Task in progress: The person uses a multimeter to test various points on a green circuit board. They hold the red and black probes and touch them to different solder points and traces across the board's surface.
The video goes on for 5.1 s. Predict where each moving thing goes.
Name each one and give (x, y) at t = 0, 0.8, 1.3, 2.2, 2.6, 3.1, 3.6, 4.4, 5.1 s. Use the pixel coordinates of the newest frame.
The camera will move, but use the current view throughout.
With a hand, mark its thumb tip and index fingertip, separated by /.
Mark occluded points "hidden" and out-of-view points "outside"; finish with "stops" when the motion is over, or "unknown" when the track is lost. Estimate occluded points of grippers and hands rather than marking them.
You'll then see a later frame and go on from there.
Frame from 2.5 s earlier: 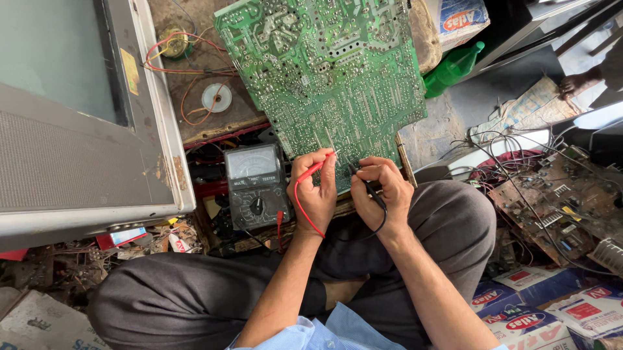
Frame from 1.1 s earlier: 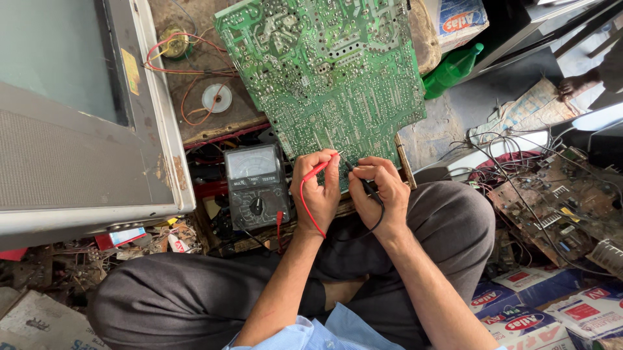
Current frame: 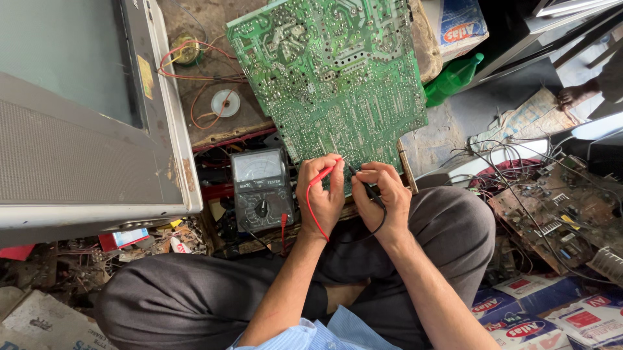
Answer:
red multimeter probe: (325, 172) (333, 169) (333, 171) (204, 346) (301, 183) (354, 113) (336, 107) (331, 111) (331, 109)
black multimeter probe: (367, 188) (381, 115) (386, 112) (432, 101) (462, 94) (420, 100) (384, 97) (366, 100) (364, 103)
left hand: (341, 161)/(334, 162) (348, 162)/(342, 155) (347, 163)/(342, 156) (239, 343)/outside (319, 162)/(303, 163) (363, 96)/(356, 93) (347, 88)/(339, 85) (341, 98)/(335, 92) (339, 96)/(333, 91)
right hand: (355, 178)/(361, 174) (371, 109)/(376, 95) (376, 101)/(383, 92) (376, 285)/(392, 274) (448, 56)/(475, 47) (406, 85)/(421, 89) (375, 95)/(376, 77) (357, 98)/(357, 87) (352, 98)/(351, 89)

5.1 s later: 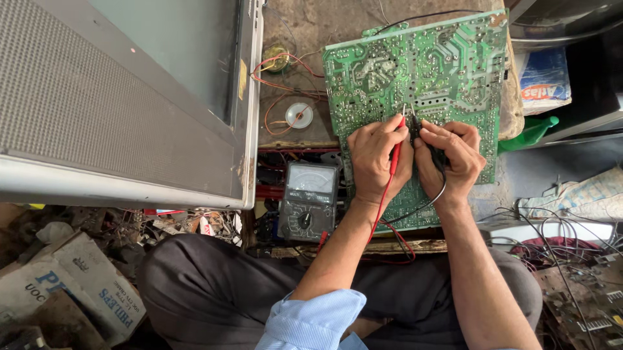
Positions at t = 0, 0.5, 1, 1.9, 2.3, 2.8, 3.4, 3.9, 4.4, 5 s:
red multimeter probe: (397, 146) (399, 146) (400, 148) (399, 145) (401, 146) (413, 183) (445, 201) (456, 157) (447, 143) (441, 142)
black multimeter probe: (431, 148) (430, 147) (443, 144) (436, 140) (437, 140) (420, 134) (398, 167) (389, 150) (400, 144) (404, 148)
left hand: (409, 135)/(405, 130) (410, 137)/(407, 130) (412, 136)/(409, 129) (411, 136)/(409, 128) (411, 137)/(409, 130) (430, 174)/(414, 125) (402, 159)/(407, 145) (403, 138)/(396, 134) (411, 135)/(408, 129) (415, 139)/(412, 134)
right hand: (419, 140)/(422, 132) (419, 141)/(423, 132) (433, 136)/(439, 130) (430, 139)/(438, 128) (431, 140)/(440, 128) (412, 175)/(429, 151) (426, 172)/(436, 167) (438, 137)/(451, 131) (440, 133)/(451, 125) (433, 132)/(440, 124)

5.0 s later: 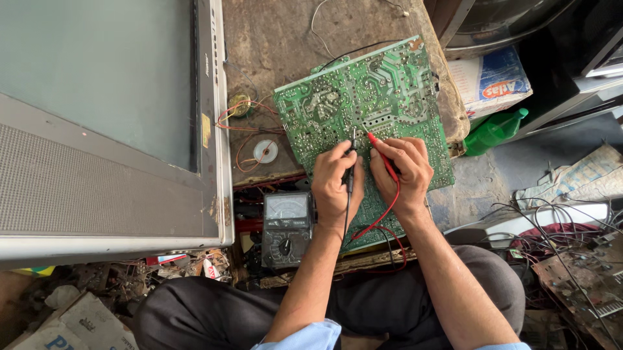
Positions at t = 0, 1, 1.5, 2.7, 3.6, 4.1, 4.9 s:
red multimeter probe: (384, 157) (380, 156) (379, 156) (420, 126) (417, 102) (416, 107) (415, 106)
black multimeter probe: (350, 169) (345, 167) (346, 166) (339, 140) (371, 122) stops
left hand: (360, 158)/(354, 155) (353, 155)/(347, 152) (354, 155)/(348, 154) (352, 128)/(341, 122) (384, 105)/(379, 97) stops
right hand: (376, 149)/(377, 142) (372, 150)/(375, 145) (372, 150)/(373, 145) (413, 120)/(421, 114) (411, 101)/(419, 91) (409, 107)/(415, 98) (409, 107)/(412, 98)

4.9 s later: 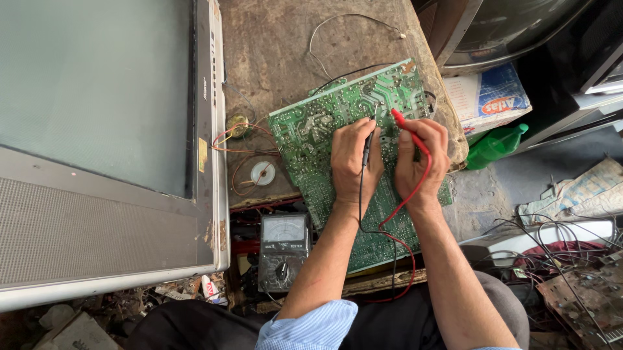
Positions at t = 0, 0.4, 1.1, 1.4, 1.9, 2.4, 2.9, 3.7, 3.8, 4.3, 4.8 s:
right hand: (405, 133)/(407, 124) (419, 130)/(420, 123) (408, 130)/(410, 122) (405, 130)/(406, 122) (407, 130)/(408, 123) (407, 130)/(410, 123) (407, 131)/(409, 124) (402, 128)/(404, 120) (401, 128)/(403, 120) (412, 130)/(422, 120) (414, 131)/(420, 123)

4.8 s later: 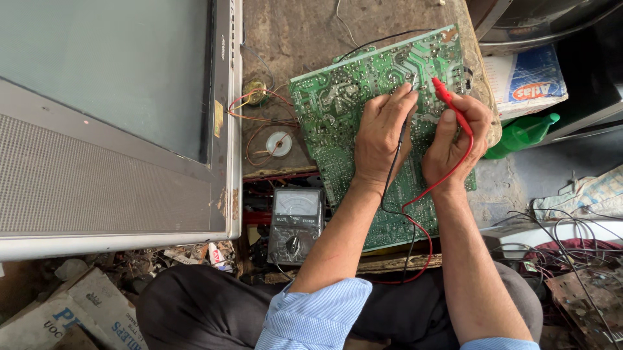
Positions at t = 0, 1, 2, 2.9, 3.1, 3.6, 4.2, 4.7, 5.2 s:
red multimeter probe: (453, 105) (439, 87) (459, 184) (416, 210) (419, 210) (419, 211) (417, 210) (412, 206) (425, 206)
black multimeter probe: (405, 122) (408, 121) (347, 250) (352, 278) (353, 280) (355, 281) (356, 278) (354, 278) (345, 277)
left hand: (412, 109)/(415, 91) (414, 109)/(416, 89) (358, 241)/(354, 229) (356, 264)/(359, 248) (357, 265)/(360, 250) (362, 261)/(362, 248) (363, 258)/(361, 247) (362, 258)/(361, 247) (358, 258)/(354, 244)
right hand: (450, 110)/(457, 102) (435, 88)/(442, 85) (456, 181)/(475, 193) (409, 198)/(410, 193) (408, 200)/(410, 198) (405, 195)/(410, 194) (403, 196)/(407, 195) (402, 196)/(404, 192) (419, 196)/(418, 188)

